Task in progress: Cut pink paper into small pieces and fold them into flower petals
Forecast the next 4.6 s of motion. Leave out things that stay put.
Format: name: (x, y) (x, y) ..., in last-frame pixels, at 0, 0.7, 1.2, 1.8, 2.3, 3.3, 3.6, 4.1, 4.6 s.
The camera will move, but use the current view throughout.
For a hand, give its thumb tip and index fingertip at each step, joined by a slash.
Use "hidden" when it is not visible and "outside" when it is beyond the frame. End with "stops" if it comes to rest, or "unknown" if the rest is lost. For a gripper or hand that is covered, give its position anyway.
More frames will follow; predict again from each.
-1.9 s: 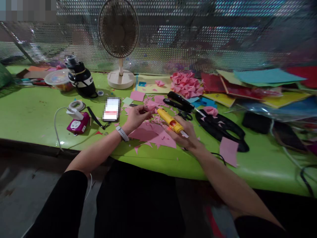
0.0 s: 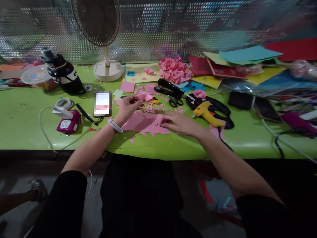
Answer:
small pink paper flower: (145, 97) (150, 106) (151, 107) (150, 107) (150, 106) (149, 106) (149, 105) (148, 105) (149, 96)
left hand: (144, 100)/(142, 102) (150, 107)/(145, 108) (152, 110)/(147, 110) (151, 110)/(147, 110) (153, 110)/(147, 110) (150, 109)/(148, 108) (149, 108)/(148, 107) (149, 108)/(148, 108) (145, 103)/(147, 101)
right hand: (161, 125)/(162, 127) (152, 106)/(156, 107) (155, 109)/(157, 109) (154, 109)/(156, 108) (154, 110)/(156, 108) (150, 108)/(155, 102) (150, 107)/(155, 101) (150, 107)/(153, 102) (152, 100)/(153, 97)

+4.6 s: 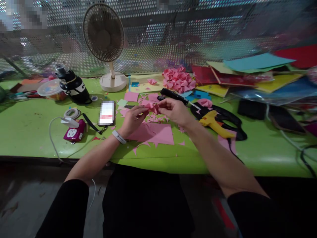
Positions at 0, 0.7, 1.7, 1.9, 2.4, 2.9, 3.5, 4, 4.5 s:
small pink paper flower: (152, 106) (150, 109) (159, 83) hidden hidden hidden hidden hidden hidden
pink paper square: (131, 97) (131, 97) (131, 97) (131, 97) (130, 98) (137, 93) (145, 111) (149, 112) (148, 112)
left hand: (148, 113)/(151, 111) (148, 113)/(147, 112) (154, 124)/(151, 128) (152, 113)/(149, 120) (156, 121)/(153, 127) (143, 107)/(144, 104) (145, 108)/(145, 109) (146, 105)/(154, 110) (152, 113)/(151, 117)
right hand: (155, 110)/(156, 108) (156, 110)/(152, 109) (158, 86)/(159, 88) (149, 102)/(150, 104) (133, 102)/(135, 96) (139, 97)/(138, 89) (158, 119)/(150, 108) (154, 112)/(157, 113) (154, 112)/(161, 106)

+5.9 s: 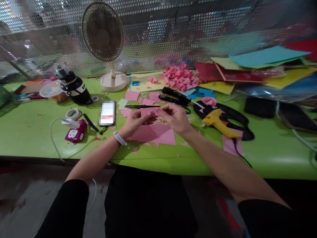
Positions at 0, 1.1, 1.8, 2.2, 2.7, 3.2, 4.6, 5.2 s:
pink paper square: (150, 112) (152, 109) (150, 115) (161, 105) (150, 111) (153, 114) (154, 114) (157, 121)
left hand: (154, 113)/(154, 115) (153, 112)/(152, 116) (157, 120)/(154, 121) (145, 110)/(144, 113) (148, 110)/(145, 115) (152, 116)/(149, 117) (154, 115)/(155, 117) (157, 120)/(154, 123)
right hand: (156, 110)/(159, 113) (156, 116)/(158, 118) (154, 121)/(159, 123) (162, 109)/(165, 112) (159, 115)/(158, 110) (154, 120)/(152, 120) (153, 115)/(157, 117) (156, 113)/(163, 121)

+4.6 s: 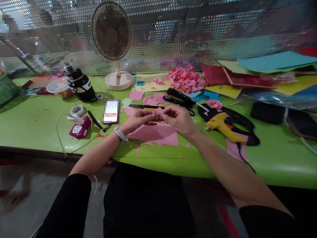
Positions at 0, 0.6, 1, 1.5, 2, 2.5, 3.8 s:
pink paper square: (158, 113) (161, 120) (160, 122) (158, 120) (156, 117) (156, 113) (152, 109)
left hand: (158, 114)/(159, 117) (161, 120)/(158, 123) (160, 121)/(159, 124) (161, 125)/(156, 127) (159, 122)/(153, 124) (157, 114)/(153, 117) (151, 112)/(151, 112)
right hand: (157, 114)/(161, 117) (160, 112)/(167, 121) (157, 119)/(166, 125) (157, 117)/(165, 124) (157, 120)/(162, 126) (164, 111)/(166, 118) (184, 113)/(189, 112)

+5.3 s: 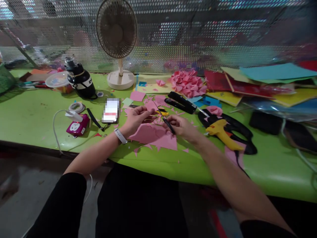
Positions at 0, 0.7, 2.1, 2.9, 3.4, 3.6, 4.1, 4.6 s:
pink paper square: (151, 106) (151, 106) (152, 109) (152, 109) (152, 109) (151, 109) (149, 108) (156, 120)
black scissors: (167, 122) (167, 122) (166, 122) (167, 122) (168, 123) (171, 118) (172, 112) (161, 123)
left hand: (155, 110)/(150, 112) (155, 110)/(150, 113) (152, 108)/(150, 109) (152, 109)/(151, 110) (151, 108)/(150, 109) (151, 107)/(149, 109) (146, 104)/(146, 107) (157, 121)/(158, 113)
right hand: (159, 128)/(165, 124) (159, 126)/(167, 126) (160, 126)/(167, 126) (160, 126)/(167, 126) (159, 126)/(168, 127) (164, 121)/(171, 123) (168, 114)/(177, 115) (161, 120)/(165, 120)

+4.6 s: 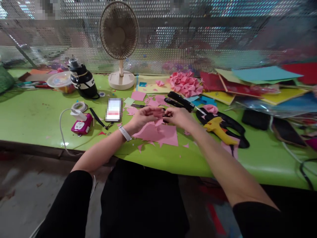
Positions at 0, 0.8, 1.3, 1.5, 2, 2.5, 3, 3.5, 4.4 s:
pink paper square: (158, 118) (156, 116) (161, 114) (163, 128) (160, 132) stops
black scissors: (164, 120) (158, 120) stops
small pink paper piece: (131, 109) (131, 109) (131, 109) (131, 109) (131, 111) (155, 104) (158, 108) (158, 111) (159, 112)
left hand: (159, 119)/(160, 111) (158, 111)/(151, 109) (151, 104)/(148, 101) (141, 107)/(139, 103) (131, 110)/(132, 111) (153, 109)/(156, 108) (155, 104)/(153, 111) (158, 106)/(160, 111) (161, 112)/(159, 114)
right hand: (163, 118)/(166, 118) (159, 117)/(158, 117) (159, 114)/(161, 117) (158, 127)/(161, 128) (158, 125)/(160, 126) (160, 115)/(159, 105) (163, 114)/(159, 113) (163, 112)/(162, 112) (163, 111)/(165, 112)

